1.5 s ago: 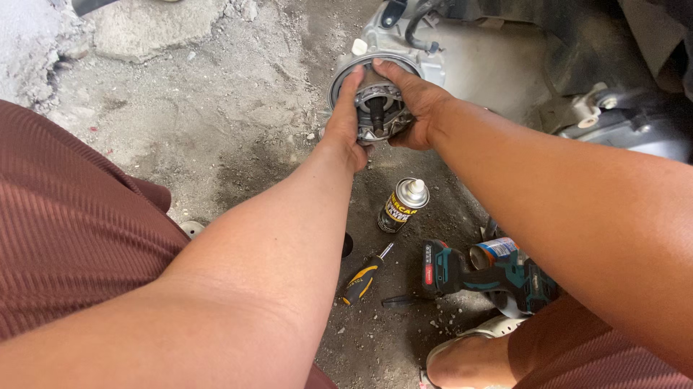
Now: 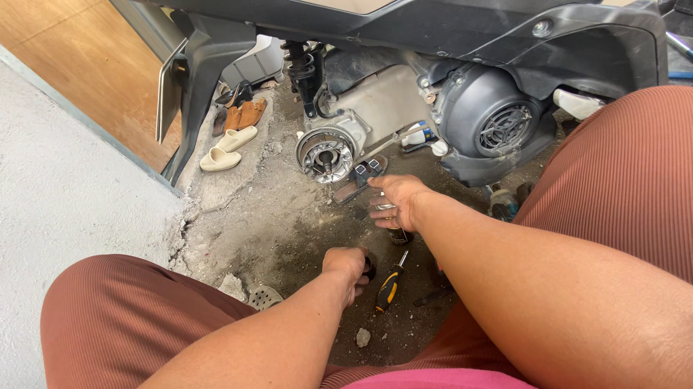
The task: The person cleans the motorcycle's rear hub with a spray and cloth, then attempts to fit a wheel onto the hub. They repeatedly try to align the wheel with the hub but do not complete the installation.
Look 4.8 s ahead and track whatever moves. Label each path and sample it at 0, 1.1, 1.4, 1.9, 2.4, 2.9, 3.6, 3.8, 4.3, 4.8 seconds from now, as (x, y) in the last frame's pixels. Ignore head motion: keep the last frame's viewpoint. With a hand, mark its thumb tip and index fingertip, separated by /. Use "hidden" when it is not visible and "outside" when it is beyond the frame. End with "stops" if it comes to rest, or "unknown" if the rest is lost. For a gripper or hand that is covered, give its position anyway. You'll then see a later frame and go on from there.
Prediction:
black and yellow screwdriver: (390, 285) (390, 285) (390, 285) (390, 285) (390, 285) (389, 293) (351, 255) (344, 250) (324, 206) (312, 189)
left hand: (365, 250)/(365, 254) (380, 263)/(381, 263) (375, 250)/(376, 251) (372, 237)/(378, 235) (369, 248)/(371, 251) (357, 260)/(363, 261) (353, 254)/(346, 261) (345, 237)/(346, 246) (324, 195)/(334, 202) (313, 184)/(321, 181)
right hand: (369, 181)/(375, 188) (385, 193)/(384, 200) (389, 203)/(384, 209) (395, 219)/(390, 225) (399, 271)/(401, 267) (400, 296)/(391, 279) (357, 269)/(355, 262) (358, 266)/(361, 259) (331, 214)/(331, 226) (319, 199)/(319, 208)

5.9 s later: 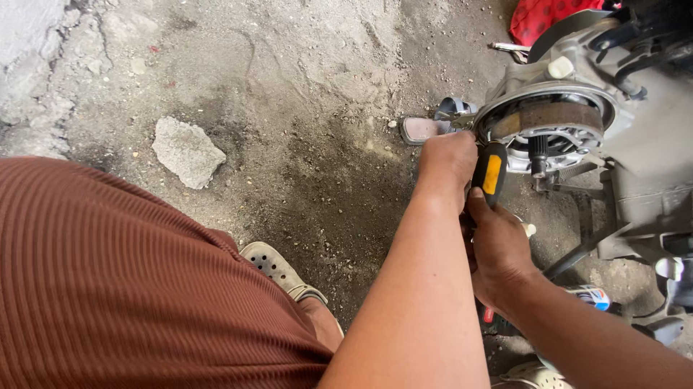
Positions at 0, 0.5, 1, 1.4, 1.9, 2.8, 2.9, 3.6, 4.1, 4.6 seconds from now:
black and yellow screwdriver: (487, 182) (494, 188) (490, 189) (524, 233) (616, 308) (634, 304) (637, 303) (608, 289) (589, 284) (554, 260)
left hand: (464, 138)/(470, 142) (463, 138)/(463, 129) (469, 135)/(467, 126) (476, 142)/(476, 148) (493, 171)/(495, 163) (548, 194)/(547, 200) (540, 191)/(542, 198) (594, 202)/(569, 182) (561, 237)/(545, 194) (520, 168)/(499, 179)
right hand: (475, 188)/(459, 205) (480, 195)/(469, 212) (471, 189)/(459, 204) (503, 239)/(503, 266) (577, 302)/(570, 330) (602, 299)/(590, 320) (604, 296)/(590, 317) (592, 294)/(580, 294) (578, 285)/(570, 298) (551, 279)/(534, 276)

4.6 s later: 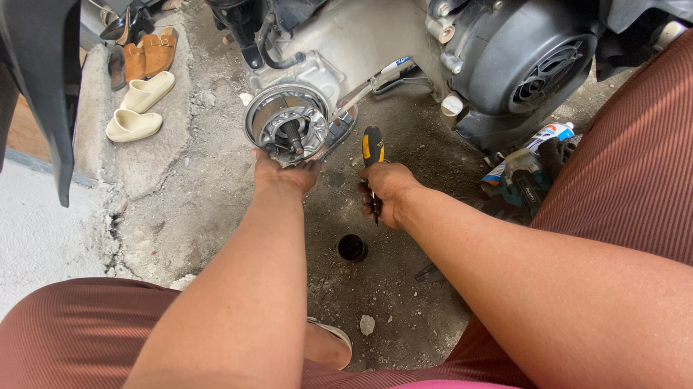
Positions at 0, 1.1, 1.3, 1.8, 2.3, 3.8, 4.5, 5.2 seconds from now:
black and yellow screwdriver: (374, 155) (356, 180) (354, 185) (413, 254) (401, 260) stops
dark grey cloth: (558, 153) (558, 153) (558, 153) (558, 153) (558, 153) (544, 190) (267, 103) (318, 140)
left hand: (256, 157)/(288, 158) (246, 106)/(280, 129) (246, 103)/(280, 123) (355, 240)/(353, 251) (392, 241)/(392, 247) (438, 197)/(450, 199) (309, 101)/(245, 106) (278, 156)/(301, 142)
right hand: (363, 172)/(364, 178) (360, 199)/(367, 205) (359, 202)/(363, 208) (418, 262)/(424, 260) (412, 230)/(420, 232) (527, 160)/(516, 175) (367, 173)/(367, 177) (370, 167)/(367, 174)

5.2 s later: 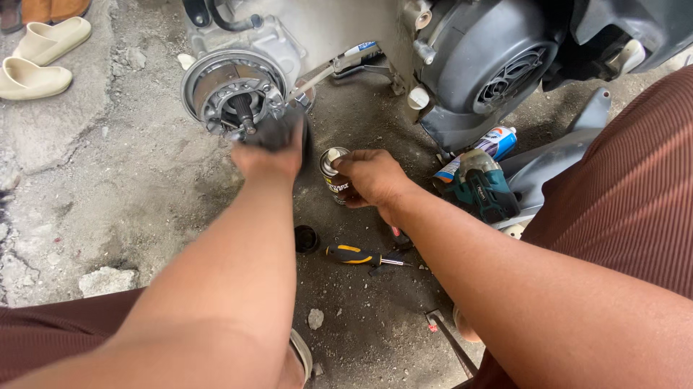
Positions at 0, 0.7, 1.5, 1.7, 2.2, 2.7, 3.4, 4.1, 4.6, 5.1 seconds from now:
dark grey cloth: (277, 130) (155, 155) (315, 190) (334, 199) (348, 211) (347, 210) (334, 204) (334, 213) (333, 219) (332, 209)
left hand: (231, 146)/(257, 131) (107, 158)/(141, 161) (240, 106)/(247, 129) (259, 95)/(279, 134) (202, 69)/(232, 93) (225, 78)/(253, 106) (245, 94)/(242, 76) (232, 86)/(219, 77) (223, 102)/(216, 95) (225, 129)/(193, 91)
right hand: (333, 164)/(330, 170) (337, 159)/(333, 159) (338, 149)/(328, 151) (336, 161)/(324, 170) (335, 166)/(326, 169) (332, 167)/(325, 168) (326, 174)/(327, 179) (323, 178)/(321, 182) stops

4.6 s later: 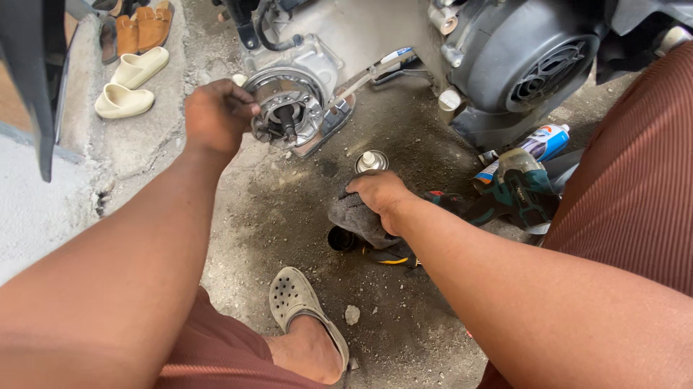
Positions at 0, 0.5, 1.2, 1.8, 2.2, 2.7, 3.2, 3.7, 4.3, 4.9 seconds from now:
dark grey cloth: (360, 219) (359, 210) (365, 225) (364, 223) (363, 223) (371, 225) (381, 228) (441, 223) (583, 126) (561, 153)
left hand: (261, 110)/(256, 105) (264, 135)/(236, 102) (271, 136)/(239, 136) (268, 133)/(225, 127) (269, 132)/(235, 127) (270, 101)/(308, 111) (367, 151)/(366, 173) (435, 165)/(424, 155) (562, 88)/(557, 68) outside
right hand: (348, 182)/(352, 188) (350, 182)/(356, 185) (348, 192)/(355, 183) (349, 193)/(354, 185) (351, 193)/(354, 186) (363, 195)/(364, 189) (363, 187)/(363, 178) (444, 155)/(432, 165) (661, 92)/(659, 100) outside

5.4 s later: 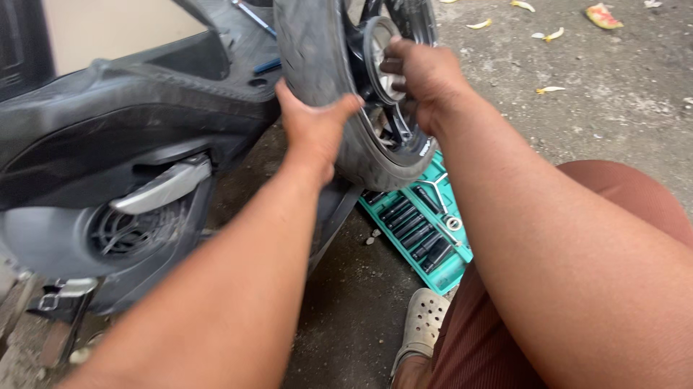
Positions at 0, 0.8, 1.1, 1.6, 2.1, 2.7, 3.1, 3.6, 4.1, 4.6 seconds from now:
motorcycle wheel with tire: (368, 70) (309, 213) (276, 339) outside hidden hidden hidden hidden outside outside
left hand: (360, 102)/(297, 72) (230, 228)/(246, 205) (329, 100)/(263, 74) outside/(123, 369) outside outside outside outside outside outside
right hand: (397, 49)/(386, 59) (292, 119)/(291, 110) (224, 280)/(288, 181) (419, 89)/(395, 118) outside outside outside outside outside (150, 335)/(127, 318)

